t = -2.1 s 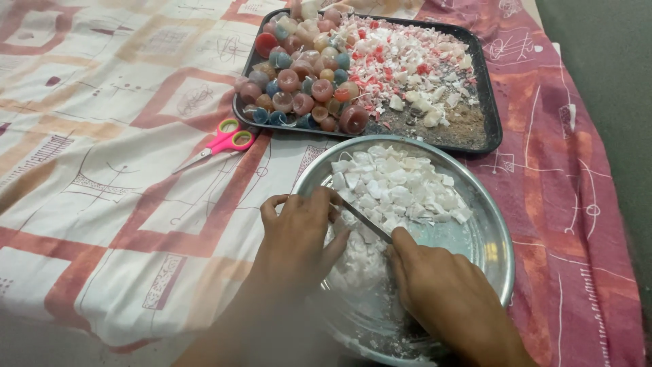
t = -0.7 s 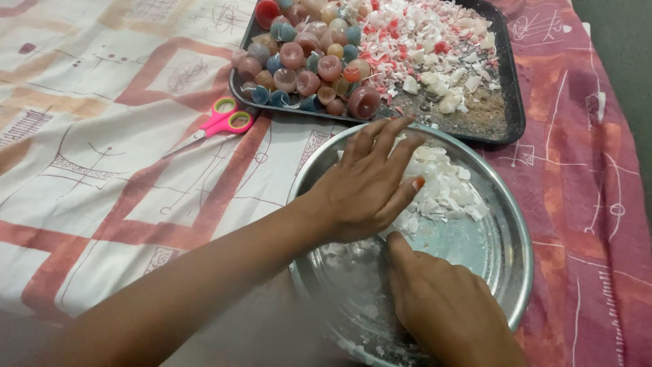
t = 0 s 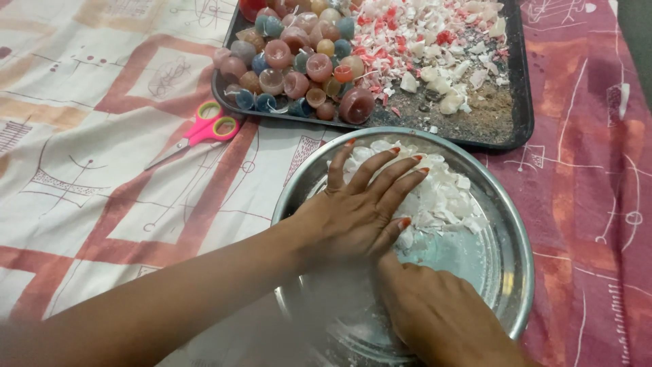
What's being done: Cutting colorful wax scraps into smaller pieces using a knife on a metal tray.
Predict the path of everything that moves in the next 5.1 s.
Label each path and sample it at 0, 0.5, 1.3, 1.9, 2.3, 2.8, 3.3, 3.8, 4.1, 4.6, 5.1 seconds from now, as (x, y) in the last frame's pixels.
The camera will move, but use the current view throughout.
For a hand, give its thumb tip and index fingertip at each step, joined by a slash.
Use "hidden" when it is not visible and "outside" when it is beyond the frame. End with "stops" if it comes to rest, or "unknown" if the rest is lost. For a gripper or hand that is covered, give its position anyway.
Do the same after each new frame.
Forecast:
round steel plate: (402, 255) (402, 255) (408, 266) outside outside outside (398, 250) (394, 287) (395, 284) (398, 273) (398, 273)
knife with pale handle: (391, 258) (397, 261) (542, 267) outside outside outside (588, 255) (533, 286) (514, 273) (523, 270) (534, 288)
heap of chopped white wax: (428, 192) (428, 192) (408, 208) (417, 154) (423, 122) (429, 86) (434, 84) stops
round mauve wax candle: (357, 105) (357, 105) (357, 105) (357, 105) (357, 105) (357, 105) (357, 105) (357, 105) (357, 105) (374, 126) (390, 228)
left hand: (401, 226)/(418, 170) (364, 210)/(373, 162) (290, 252)/(281, 204) outside outside outside (274, 200)/(270, 166) (275, 261)/(268, 233) (282, 244)/(271, 228) (373, 130)/(349, 97) (384, 236)/(372, 231)
right hand: (399, 290)/(393, 271) (407, 296)/(414, 276) (528, 288)/(548, 251) outside outside outside (582, 282)/(560, 246) (512, 295)/(518, 263) (486, 272)/(504, 252) (517, 290)/(508, 271) (529, 310)/(524, 289)

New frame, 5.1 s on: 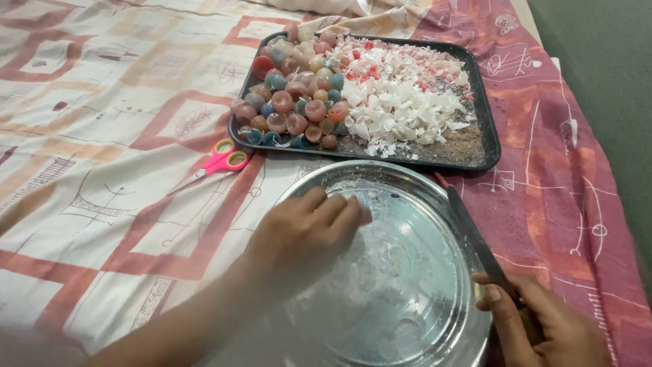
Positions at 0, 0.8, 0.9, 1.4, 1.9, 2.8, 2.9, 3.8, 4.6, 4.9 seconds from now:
knife with pale handle: (499, 277) (383, 264) (380, 261) (373, 255) (383, 261) (375, 270) (371, 267) (366, 258) (382, 259) (392, 268)
round mauve wax candle: (362, 215) (335, 258) (333, 255) (341, 251) (344, 253) (349, 256) stops
left hand: (358, 223)/(348, 219) (353, 280)/(327, 262) (351, 276)/(326, 260) (355, 278)/(334, 260) (353, 280)/(346, 260) (352, 280)/(337, 266) stops
right hand: (496, 296)/(492, 281) (396, 282)/(399, 270) (395, 284)/(399, 271) (395, 273)/(393, 262) (394, 286)/(397, 269) (392, 301)/(395, 272) (395, 296)/(392, 267) (390, 281)/(386, 264) (392, 280)/(395, 264) (401, 286)/(411, 277)

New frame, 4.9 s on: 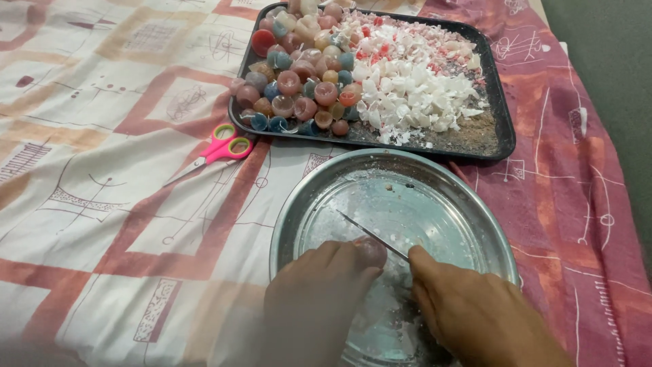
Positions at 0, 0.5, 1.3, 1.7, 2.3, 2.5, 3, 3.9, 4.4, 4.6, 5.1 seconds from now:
knife with pale handle: (407, 260) (402, 257) (392, 244) (388, 239) (389, 240) (382, 244) (385, 246) (382, 243) (381, 243) (382, 245) (375, 239)
left hand: (370, 279)/(360, 262) (366, 274)/(368, 256) (408, 184)/(392, 169) (398, 184)/(378, 134) (391, 184)/(366, 124) (381, 197)/(357, 138) (385, 195)/(362, 136) (377, 198)/(353, 143) (377, 199)/(358, 145) (374, 197)/(360, 146) (367, 185)/(364, 148)
right hand: (419, 278)/(427, 268) (410, 273)/(420, 259) (409, 259)/(411, 245) (404, 258)/(403, 244) (408, 258)/(405, 246) (409, 256)/(399, 244) (405, 262)/(392, 248) (402, 260)/(398, 248) stops

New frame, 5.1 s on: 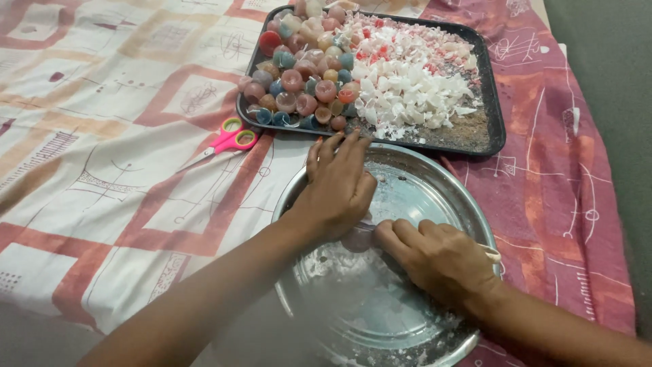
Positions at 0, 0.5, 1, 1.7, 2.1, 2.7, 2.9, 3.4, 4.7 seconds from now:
knife with pale handle: (373, 227) (386, 215) (398, 243) (384, 240) (382, 237) (375, 237) (371, 227) (374, 224) (419, 179)
round mauve wax candle: (358, 238) (358, 238) (350, 236) (353, 231) (355, 229) (355, 229) (355, 229) (355, 229) (361, 200)
left hand: (365, 175)/(365, 140) (360, 153)/(368, 136) (353, 260)/(337, 239) (405, 201)/(370, 146) (401, 170)/(368, 117) (394, 167)/(370, 121) (390, 165)/(371, 122) (380, 155)/(369, 118) (358, 232)/(356, 188)
right hand: (399, 246)/(395, 235) (392, 231)/(386, 206) (405, 255)/(411, 247) (397, 256)/(400, 245) (406, 258)/(404, 242) (408, 256)/(395, 243) (403, 243)/(393, 235) (403, 231)/(405, 233) (419, 189)/(425, 172)

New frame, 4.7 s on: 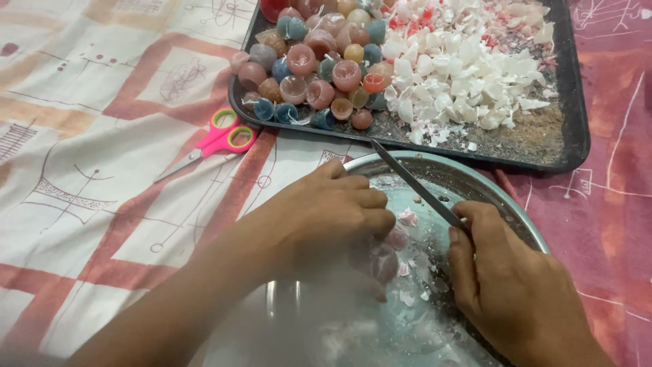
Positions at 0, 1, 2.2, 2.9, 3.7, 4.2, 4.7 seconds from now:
knife with pale handle: (457, 223) (413, 245) (401, 251) (427, 238) (444, 235) (423, 237) (420, 232)
round mauve wax candle: (382, 263) (374, 252) stops
left hand: (374, 304)/(375, 238) (390, 169)/(364, 116) (383, 187)/(377, 134) (389, 312)/(388, 211) (373, 272)/(379, 211) (376, 280)/(381, 216) (381, 281)/(388, 211)
right hand: (456, 238)/(466, 213) (420, 264)/(433, 251) (435, 258)/(419, 243) (451, 257)/(441, 235) (458, 257)/(458, 228) (454, 271)/(423, 225) (444, 264)/(411, 219)

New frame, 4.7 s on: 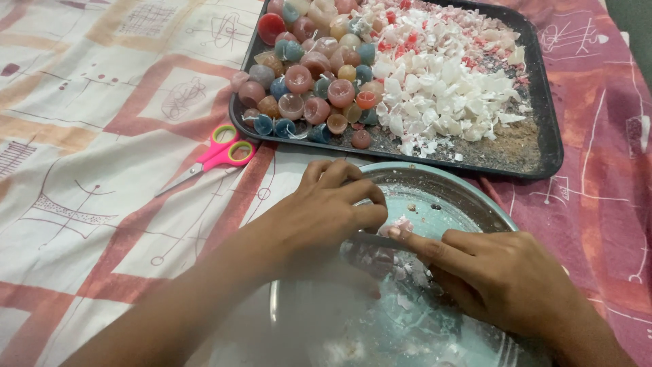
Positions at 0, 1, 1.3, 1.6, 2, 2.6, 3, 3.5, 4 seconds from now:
knife with pale handle: (410, 247) (462, 261) (450, 303) (408, 277) (399, 267) (393, 266) (394, 268) (407, 334) (394, 262)
round mauve wax candle: (369, 257) (366, 274) stops
left hand: (373, 295)/(379, 227) (386, 321)/(345, 268) (389, 297)/(341, 209) (434, 195)/(395, 142) (399, 178)/(374, 139) (393, 191)/(380, 143) (393, 179)/(386, 153) (378, 163)/(395, 154) (385, 174)/(395, 166)
right hand: (434, 278)/(401, 234) (481, 282)/(513, 273) (455, 333)/(460, 307) (423, 298)/(419, 276) (413, 288)/(415, 273) (400, 286)/(400, 266) (403, 282)/(400, 277) (415, 352)/(424, 347) (404, 285)/(412, 267)

